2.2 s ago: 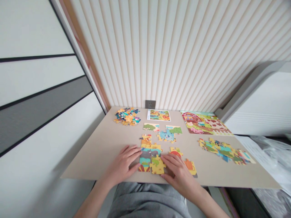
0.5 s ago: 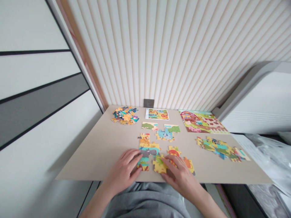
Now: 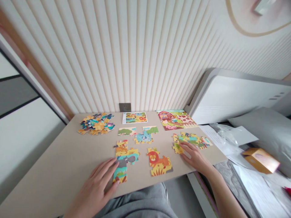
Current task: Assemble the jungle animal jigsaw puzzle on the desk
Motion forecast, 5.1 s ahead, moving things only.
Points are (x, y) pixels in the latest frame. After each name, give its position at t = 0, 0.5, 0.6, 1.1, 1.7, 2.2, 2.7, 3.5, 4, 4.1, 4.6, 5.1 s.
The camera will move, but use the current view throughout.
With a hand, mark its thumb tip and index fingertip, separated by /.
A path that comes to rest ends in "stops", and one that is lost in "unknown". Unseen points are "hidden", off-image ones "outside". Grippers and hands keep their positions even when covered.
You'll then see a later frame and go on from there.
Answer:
green crocodile puzzle piece: hidden (183, 139) (183, 139) (184, 140) (135, 170) (132, 171) (169, 147) (172, 148) stops
puzzle piece with dark monkey body: hidden hidden hidden hidden hidden hidden hidden (190, 139) (190, 138) (189, 139) (167, 146) (145, 153)
right hand: (183, 153)/(179, 145) (184, 143)/(184, 138) (183, 143)/(183, 137) (184, 142)/(184, 134) (140, 178)/(134, 162) (137, 179)/(131, 162) (169, 153)/(168, 141) (188, 142)/(189, 135) (186, 141)/(187, 133) (186, 142)/(187, 133) (165, 153)/(165, 141) (149, 158)/(146, 146)

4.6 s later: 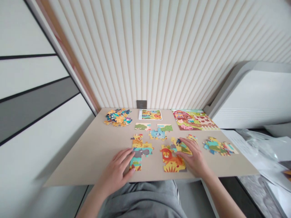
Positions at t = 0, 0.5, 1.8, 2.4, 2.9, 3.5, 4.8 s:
puzzle piece with dark monkey body: (181, 145) (158, 148) (156, 148) stops
left hand: (132, 167)/(135, 153) (131, 167)/(136, 153) (131, 167)/(135, 153) (130, 167)/(134, 153) (153, 165)/(157, 153) (154, 166)/(158, 153) (150, 163)/(156, 154)
right hand: (178, 152)/(179, 139) (162, 154)/(160, 142) (155, 155)/(153, 144) (164, 155)/(163, 143) (168, 158)/(166, 150) (171, 157)/(168, 148) (160, 156)/(155, 149)

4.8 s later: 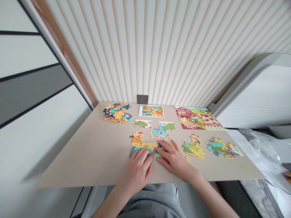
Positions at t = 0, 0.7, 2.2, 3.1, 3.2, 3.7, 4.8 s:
yellow and pink puzzle piece: (196, 140) (196, 140) (196, 140) (195, 140) (196, 139) (189, 134) (154, 141)
hippo puzzle section: (137, 148) (137, 148) (137, 148) (137, 148) (137, 148) (136, 153) (133, 159)
left hand: (150, 164)/(157, 155) (157, 167)/(159, 156) (158, 168)/(162, 158) (131, 158)/(136, 149) (125, 156)/(130, 146) (129, 161)/(134, 149) (127, 165)/(132, 151)
right hand: (161, 157)/(156, 150) (171, 158)/(169, 147) (170, 158)/(167, 148) (197, 142)/(196, 136) (197, 141)/(197, 135) (195, 130)/(194, 128) (159, 137)/(156, 137)

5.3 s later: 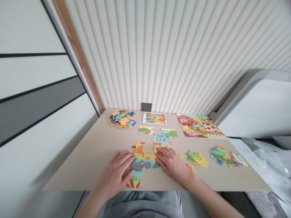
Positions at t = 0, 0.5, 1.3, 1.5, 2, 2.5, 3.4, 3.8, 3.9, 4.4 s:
teal and green puzzle piece: (219, 153) (219, 153) (219, 153) (219, 153) (219, 153) (219, 153) (219, 153) (218, 154) (218, 154) (205, 147)
hippo puzzle section: (138, 165) (138, 165) (137, 157) (137, 158) (138, 167) stops
left hand: (132, 171)/(137, 157) (132, 171)/(137, 157) (156, 172)/(160, 158) (156, 174)/(160, 159) (144, 142)/(149, 136) (145, 135)/(148, 131) (127, 167)/(133, 153) stops
right hand: (158, 160)/(155, 157) (168, 151)/(162, 148) (170, 149)/(162, 144) (170, 149)/(162, 143) (172, 143)/(167, 137) (167, 142)/(163, 135) (213, 169)/(208, 162) (219, 159)/(222, 152) (219, 159)/(222, 152) (203, 150)/(207, 145)

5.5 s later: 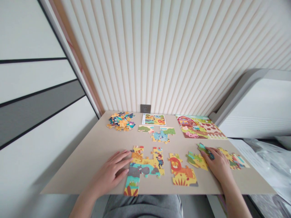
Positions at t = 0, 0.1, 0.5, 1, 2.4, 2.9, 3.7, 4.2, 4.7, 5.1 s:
light blue puzzle piece: hidden hidden hidden hidden (216, 157) (214, 160) (159, 132) (156, 129) stops
right hand: (202, 153)/(206, 149) (202, 153)/(206, 149) (203, 153)/(206, 149) (203, 153)/(206, 149) (235, 162)/(234, 157) (215, 169)/(216, 165) (163, 136)/(161, 126) (159, 131)/(156, 125) (159, 132)/(156, 130) (158, 132)/(155, 131)

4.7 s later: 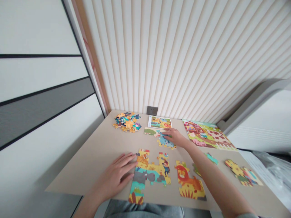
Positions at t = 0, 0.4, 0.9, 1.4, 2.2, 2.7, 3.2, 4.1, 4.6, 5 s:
left hand: (131, 173)/(140, 164) (131, 173)/(140, 164) (139, 162)/(147, 156) (159, 141)/(163, 138) (156, 140)/(161, 136) (153, 138)/(157, 135) stops
right hand: (165, 137)/(162, 134) (164, 136)/(161, 135) (166, 142)/(163, 139) (171, 151)/(166, 148) (172, 151)/(167, 147) (165, 141)/(162, 137) stops

